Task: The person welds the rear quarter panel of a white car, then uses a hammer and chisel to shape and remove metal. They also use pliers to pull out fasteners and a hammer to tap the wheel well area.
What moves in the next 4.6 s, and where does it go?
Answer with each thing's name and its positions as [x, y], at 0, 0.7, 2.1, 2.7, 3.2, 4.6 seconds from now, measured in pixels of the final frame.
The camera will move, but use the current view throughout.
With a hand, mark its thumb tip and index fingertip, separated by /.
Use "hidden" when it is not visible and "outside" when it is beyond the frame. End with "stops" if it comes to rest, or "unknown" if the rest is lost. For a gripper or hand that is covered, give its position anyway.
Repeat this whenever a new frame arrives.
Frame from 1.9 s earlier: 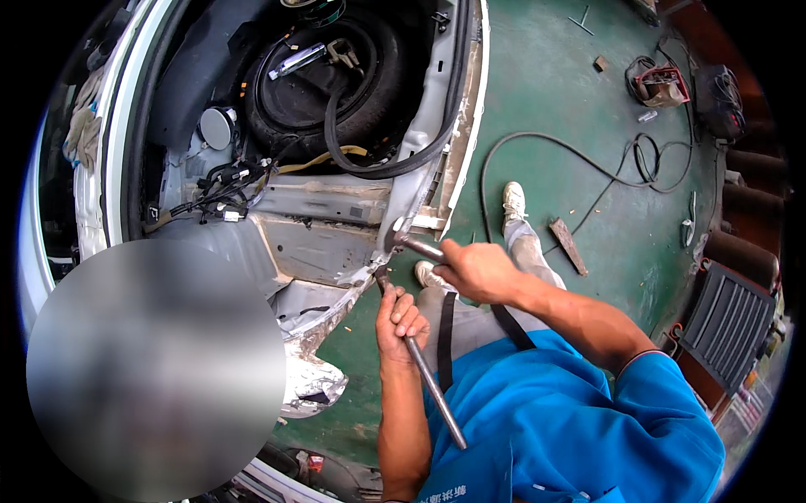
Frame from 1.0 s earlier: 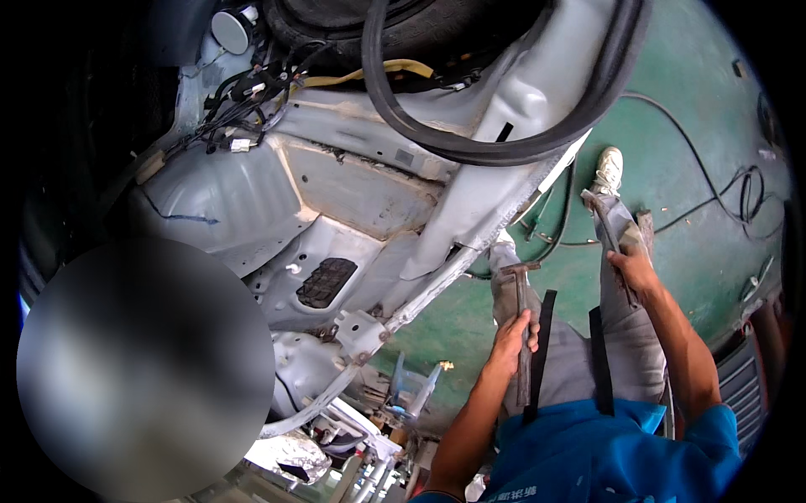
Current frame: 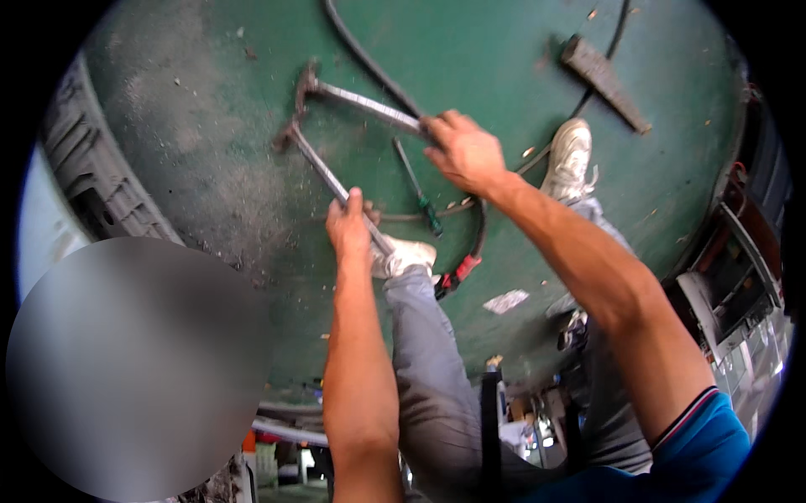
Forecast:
steel hammer with slim head: [332, 185] outside stops
steel hammer with thick handle: [373, 109] [384, 126] stops
welding torch with black hose: [451, 279] [474, 294] hidden hidden hidden hidden
left hand: [356, 188]/[360, 197] [353, 385]/[351, 376] unknown
right hand: [431, 152]/[430, 126] [518, 273]/[521, 273] unknown

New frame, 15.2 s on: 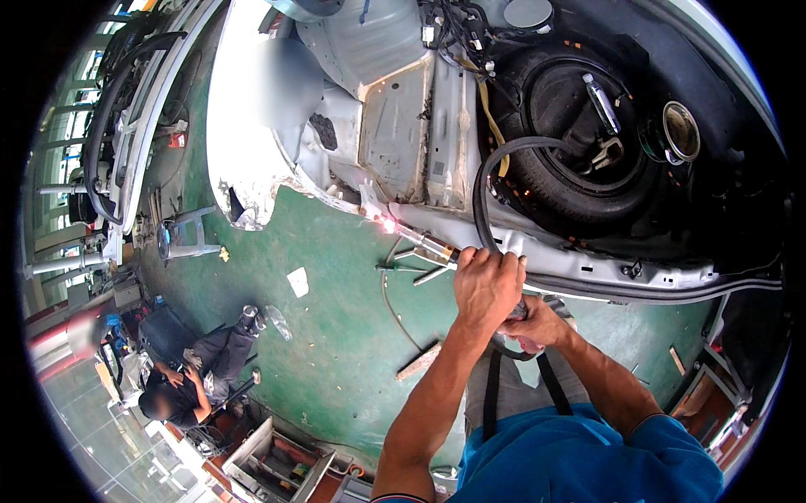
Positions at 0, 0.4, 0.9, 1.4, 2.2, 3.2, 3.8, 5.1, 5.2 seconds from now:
welding torch with black hose: [484, 272] [504, 253] [495, 236] [491, 231] [495, 234] [494, 238] [498, 237] [523, 216] [528, 208]
left hand: [522, 260]/[508, 271] [555, 237]/[537, 257] [532, 207]/[517, 232] [525, 202]/[513, 220] [533, 209]/[521, 229] [525, 206]/[512, 228] [532, 212]/[517, 232] [536, 302]/[524, 286] [506, 328]/[497, 317]
right hand: [499, 331]/[501, 318] [537, 332]/[543, 298] [546, 306]/[546, 272] [542, 297]/[539, 266] [545, 302]/[541, 264] [541, 300]/[530, 257] [543, 301]/[536, 264] [557, 292]/[554, 260] [561, 285]/[561, 257]

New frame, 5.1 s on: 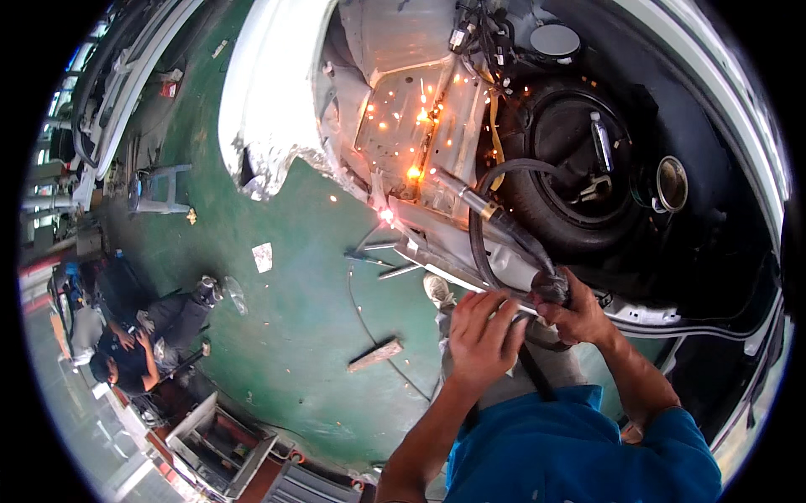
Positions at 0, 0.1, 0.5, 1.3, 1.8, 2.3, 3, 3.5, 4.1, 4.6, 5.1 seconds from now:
welding torch with black hose: [519, 235] [524, 228] [537, 226] [575, 219] [603, 292] [645, 422] [566, 339] [594, 267] [598, 263] [584, 337] [429, 402]
left hand: [521, 318]/[515, 302] [481, 337]/[474, 325] [424, 402]/[424, 405] [410, 415]/[412, 415] [316, 361]/[318, 362] [327, 321]/[328, 321] [297, 325]/[303, 326] [331, 344]/[333, 341] [323, 371]/[326, 370] [262, 262]/[265, 262] [239, 234]/[241, 235]
right hand: [540, 311]/[540, 280] [543, 305]/[545, 278] [549, 300]/[554, 285] [559, 289]/[569, 277] [560, 365]/[572, 352] [605, 459]/[616, 453] [527, 387]/[548, 373] [562, 328]/[577, 315] [567, 315]/[576, 307] [536, 363]/[546, 361] [376, 416]/[394, 417]

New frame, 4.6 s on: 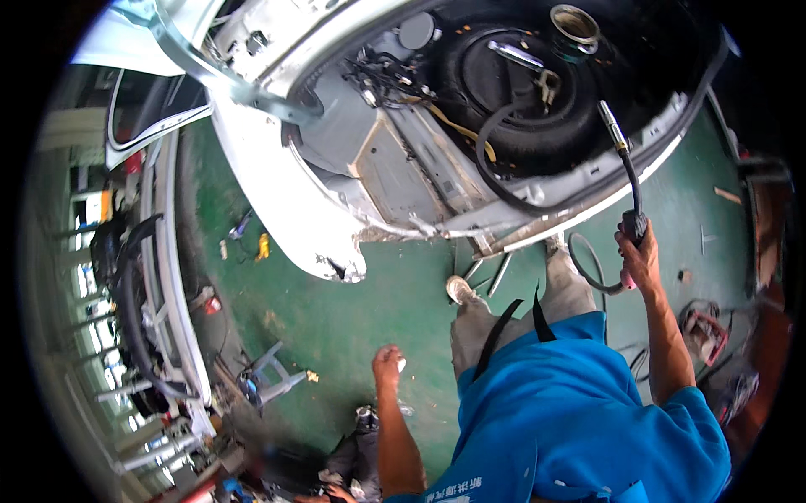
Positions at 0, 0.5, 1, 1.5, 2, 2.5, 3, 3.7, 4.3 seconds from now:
welding torch with black hose: [632, 182] [582, 334] [480, 397] [410, 383] [335, 351] [361, 335] [295, 397] [352, 320] [383, 474]
left hand: [393, 348]/[395, 347] [361, 346]/[363, 346] [383, 375]/[382, 369] [374, 381]/[375, 370] [287, 323]/[288, 317] [274, 305]/[277, 299] [280, 257]/[285, 253] [269, 248]/[273, 245] [280, 226]/[280, 225]
right hand: [621, 233]/[628, 226] [555, 379]/[569, 369] [474, 429]/[488, 416] [413, 416]/[425, 405] [338, 382]/[349, 377] [359, 364]/[368, 361] [271, 400]/[280, 409] [331, 335]/[345, 336] [366, 467]/[371, 470]

